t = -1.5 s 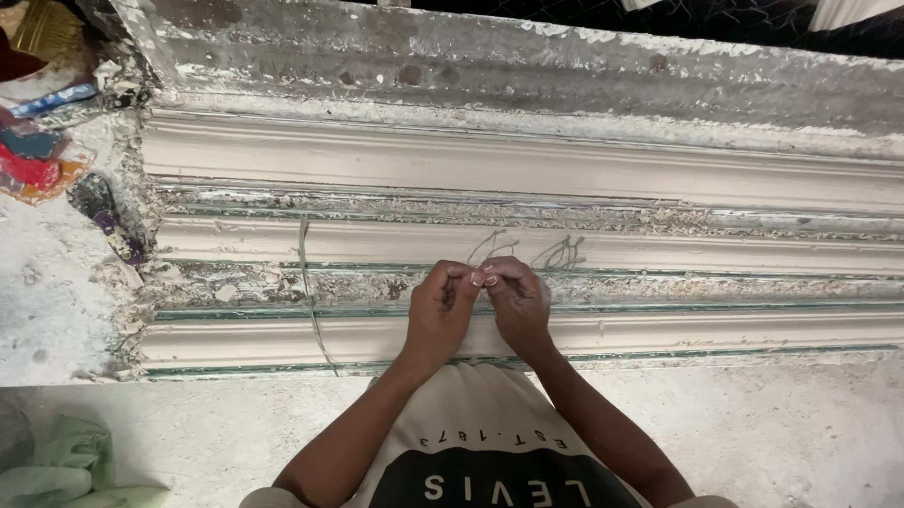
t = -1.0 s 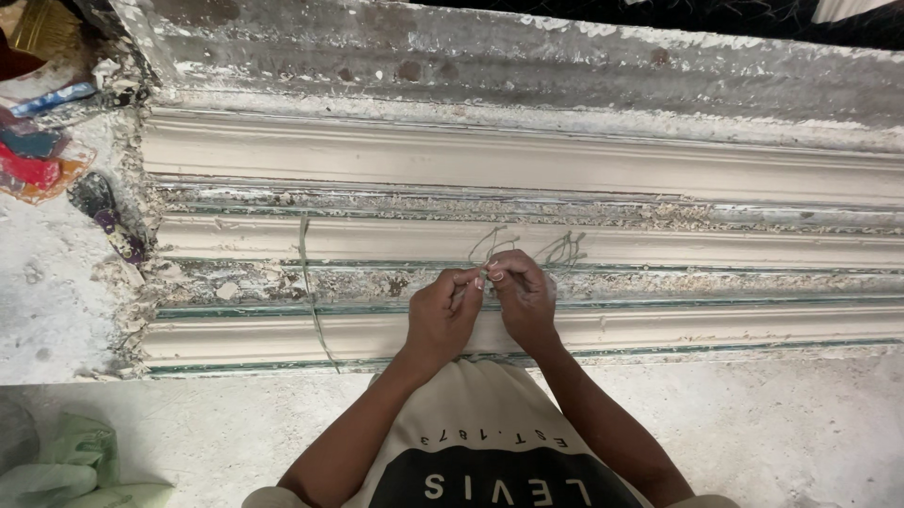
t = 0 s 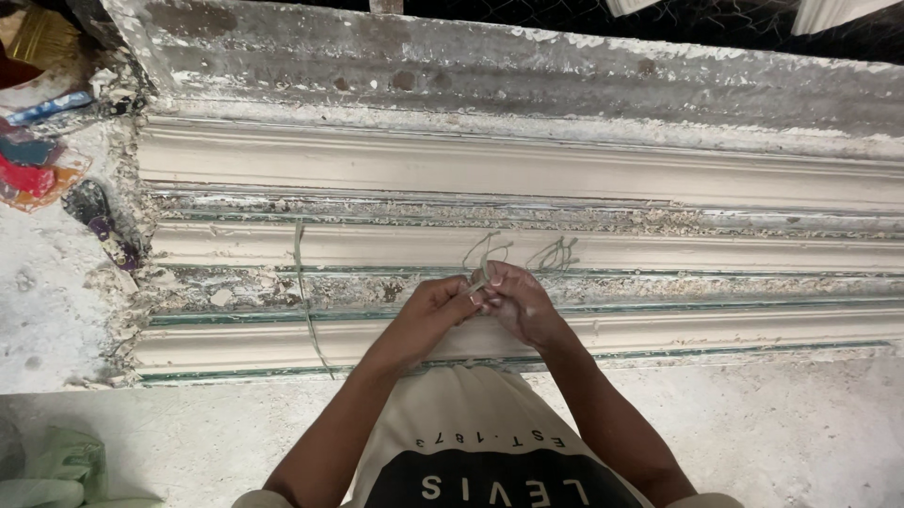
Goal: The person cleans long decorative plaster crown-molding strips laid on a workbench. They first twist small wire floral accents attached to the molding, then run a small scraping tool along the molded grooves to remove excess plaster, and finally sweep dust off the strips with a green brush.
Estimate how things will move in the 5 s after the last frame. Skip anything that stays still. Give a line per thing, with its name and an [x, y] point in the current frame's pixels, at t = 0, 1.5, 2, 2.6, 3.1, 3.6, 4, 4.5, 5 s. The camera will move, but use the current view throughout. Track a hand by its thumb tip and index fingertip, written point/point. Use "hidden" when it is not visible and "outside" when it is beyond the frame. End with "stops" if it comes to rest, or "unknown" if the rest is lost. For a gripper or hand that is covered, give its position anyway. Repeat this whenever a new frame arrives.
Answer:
short green string loop: [482, 279] [492, 274] [468, 286] [487, 286] [470, 274] [494, 285] [500, 283] [471, 282] [504, 319]
left hand: [476, 299]/[479, 313] [450, 286]/[458, 292] [451, 280]/[456, 265] [485, 332]/[494, 327] [438, 260]/[448, 257] [472, 287]/[475, 286] [466, 292]/[482, 306] [454, 267]/[452, 265] [485, 340]/[491, 361]
right hand: [496, 278]/[486, 284] [517, 260]/[523, 265] [495, 292]/[492, 299] [508, 271]/[511, 271] [496, 281]/[502, 287] [508, 286]/[515, 286] [517, 267]/[524, 270] [485, 298]/[492, 303] [514, 292]/[516, 294]

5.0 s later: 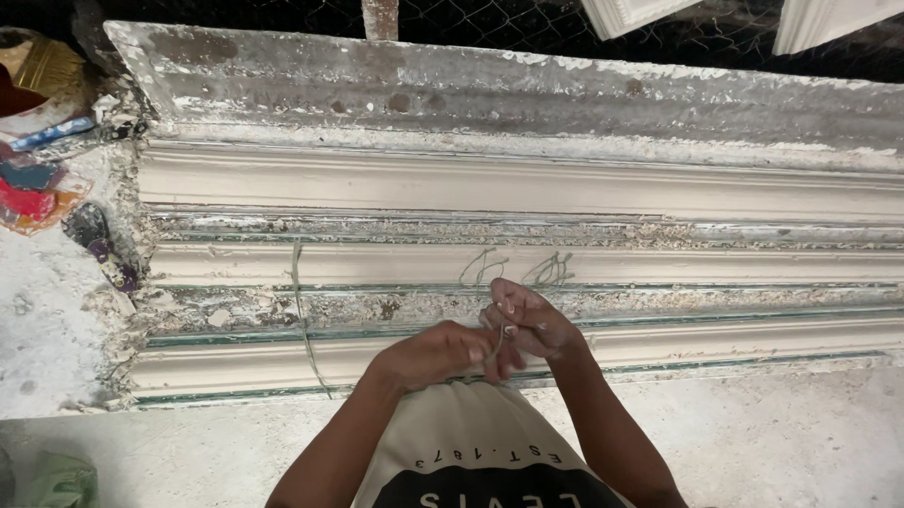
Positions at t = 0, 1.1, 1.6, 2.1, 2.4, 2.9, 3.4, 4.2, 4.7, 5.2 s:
short green string loop: [501, 336] [486, 302] [471, 290] [467, 270] [456, 263] stops
long green string: [302, 319] [302, 319] [302, 319] [302, 319] [302, 319] [308, 283] [465, 289] [487, 276] [482, 305] [475, 309]
left hand: [483, 357]/[489, 378] [473, 300]/[476, 299] [453, 281]/[451, 280] [444, 275]/[453, 280] [430, 285]/[431, 277] [315, 297]/[303, 291] [459, 317]/[464, 305] [479, 317]/[486, 315] [455, 307]/[461, 276] [447, 316]/[456, 303]
right hand: [511, 308]/[513, 310] [508, 295]/[514, 291] [500, 299]/[503, 302] [542, 267]/[534, 269] [533, 286]/[527, 285] [498, 292]/[492, 292] [499, 262]/[481, 268] [501, 263]/[477, 262] [480, 294]/[474, 303] [492, 324]/[483, 322]

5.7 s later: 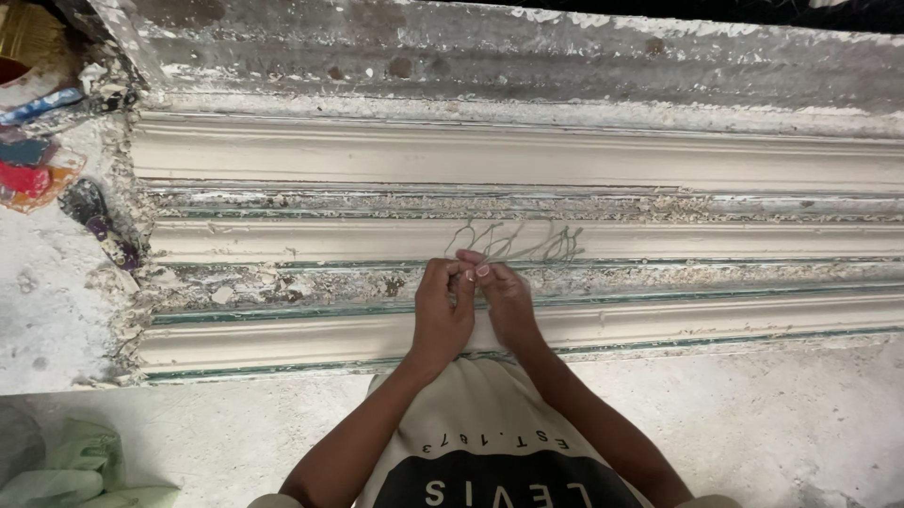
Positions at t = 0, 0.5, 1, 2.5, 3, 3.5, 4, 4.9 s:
long green string: [506, 250] [490, 256] [506, 306] [492, 278] [486, 273] [478, 270] [486, 268] [485, 277]
left hand: [471, 273]/[469, 270] [483, 296]/[481, 284] [500, 336]/[504, 332] [489, 286]/[489, 276] [480, 279]/[486, 281] [472, 273]/[476, 273] [488, 277]/[484, 273] [480, 285]/[488, 278]
right hand: [482, 268]/[464, 269] [490, 273]/[485, 279] [501, 326]/[502, 329] [496, 275]/[506, 277] [489, 276]/[497, 265] [482, 275]/[484, 268] [490, 280]/[498, 274] [481, 292]/[478, 265]

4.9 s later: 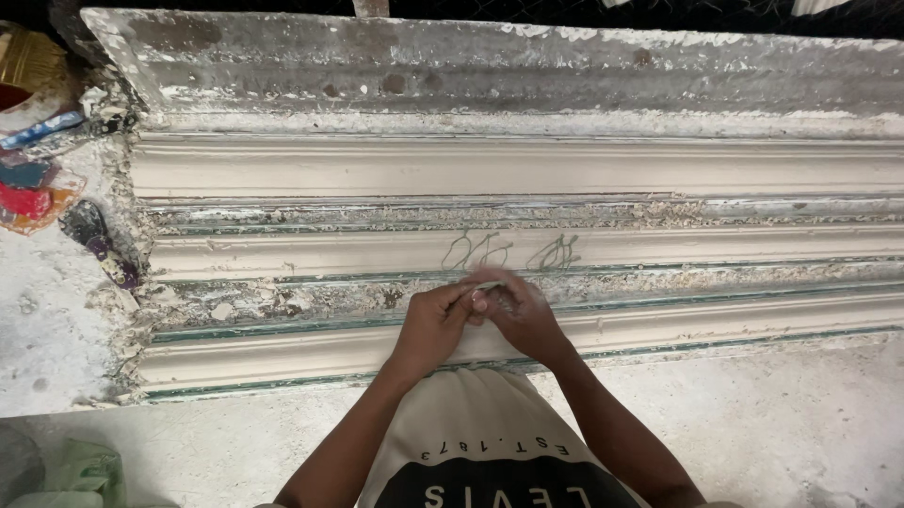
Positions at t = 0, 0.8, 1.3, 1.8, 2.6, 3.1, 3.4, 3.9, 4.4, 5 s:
long green string: [483, 286] [487, 293] [505, 312] [509, 286] [489, 287] [475, 293] [436, 280] [458, 258] [457, 254] hidden
left hand: [478, 295]/[486, 287] [480, 322]/[482, 320] [493, 344]/[508, 342] [464, 291]/[478, 308] [452, 278]/[469, 282] [462, 289]/[454, 293] [434, 270]/[427, 260] [456, 274]/[459, 270] [441, 282]/[446, 268] [476, 290]/[474, 275]
right hand: [479, 301]/[476, 275] [502, 291]/[489, 294] [524, 280]/[521, 280] [533, 269]/[544, 270] [517, 282]/[524, 288] [491, 291]/[503, 291] [470, 320]/[476, 318] [534, 274]/[523, 269] [476, 289]/[491, 275] [518, 291]/[519, 288]

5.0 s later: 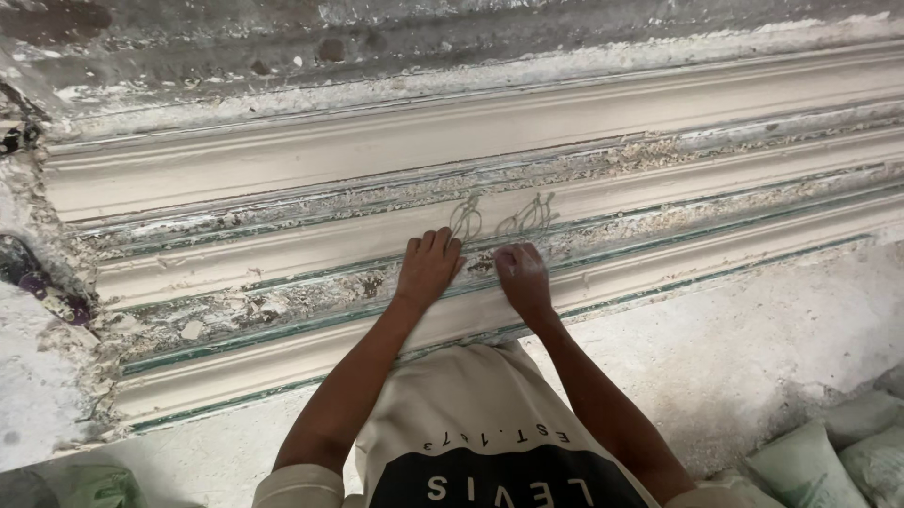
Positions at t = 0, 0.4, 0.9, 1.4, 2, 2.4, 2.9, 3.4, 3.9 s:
bunch of green string loops: [528, 217] [539, 218] [556, 208] [626, 220] [614, 204] [595, 221] [622, 206] [607, 190] [648, 152]
small cluster of green string loops: [466, 220] [471, 223] [517, 223] [512, 224] [508, 225] [508, 225] [495, 224] [541, 176] hidden
left hand: [457, 261]/[453, 246] [455, 254]/[459, 244] [513, 222]/[509, 225] [597, 214]/[594, 208] [453, 267]/[450, 260] [572, 246]/[564, 240] [484, 236]/[474, 235] [552, 190]/[555, 191] [557, 195]/[562, 205]
right hand: [500, 255]/[501, 252] [526, 234]/[533, 230] [537, 202]/[535, 186] [586, 229]/[567, 195] [601, 198]/[583, 186] [581, 234]/[564, 212] [610, 203]/[595, 189] [591, 204]/[583, 173] [628, 173]/[639, 137]

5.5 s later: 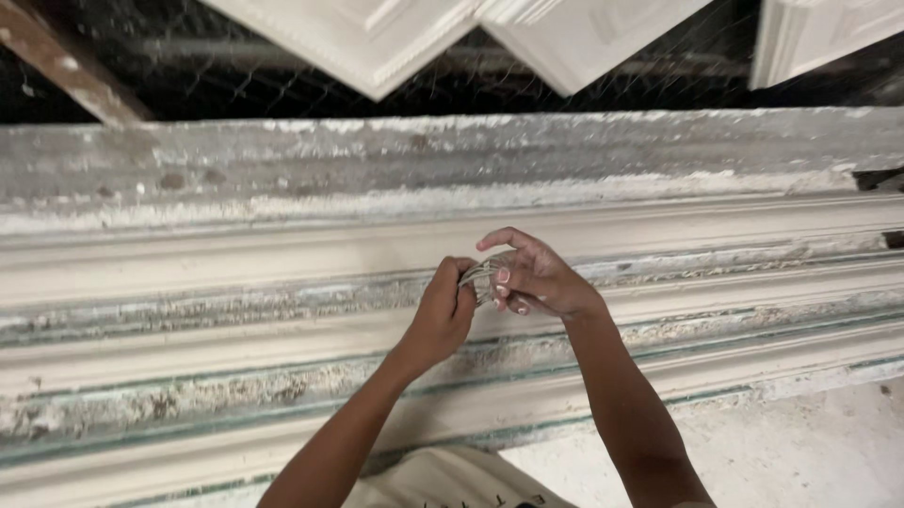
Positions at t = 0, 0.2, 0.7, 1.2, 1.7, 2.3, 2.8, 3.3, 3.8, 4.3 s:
bunch of green string loops: [483, 275] [482, 263] outside outside outside hidden hidden hidden hidden hidden
purple and black scraping knife: hidden hidden hidden hidden hidden outside outside outside outside [81, 272]
left hand: [469, 284]/[475, 264] [471, 271]/[470, 261] outside outside outside [359, 392]/[344, 372] outside outside outside [80, 288]/[72, 271]
right hand: [499, 273]/[477, 245] [499, 258]/[489, 213] outside outside outside [400, 391]/[394, 386] [209, 424]/[217, 432] [164, 403]/[174, 405] [90, 402]/[95, 366] [136, 293]/[139, 271]

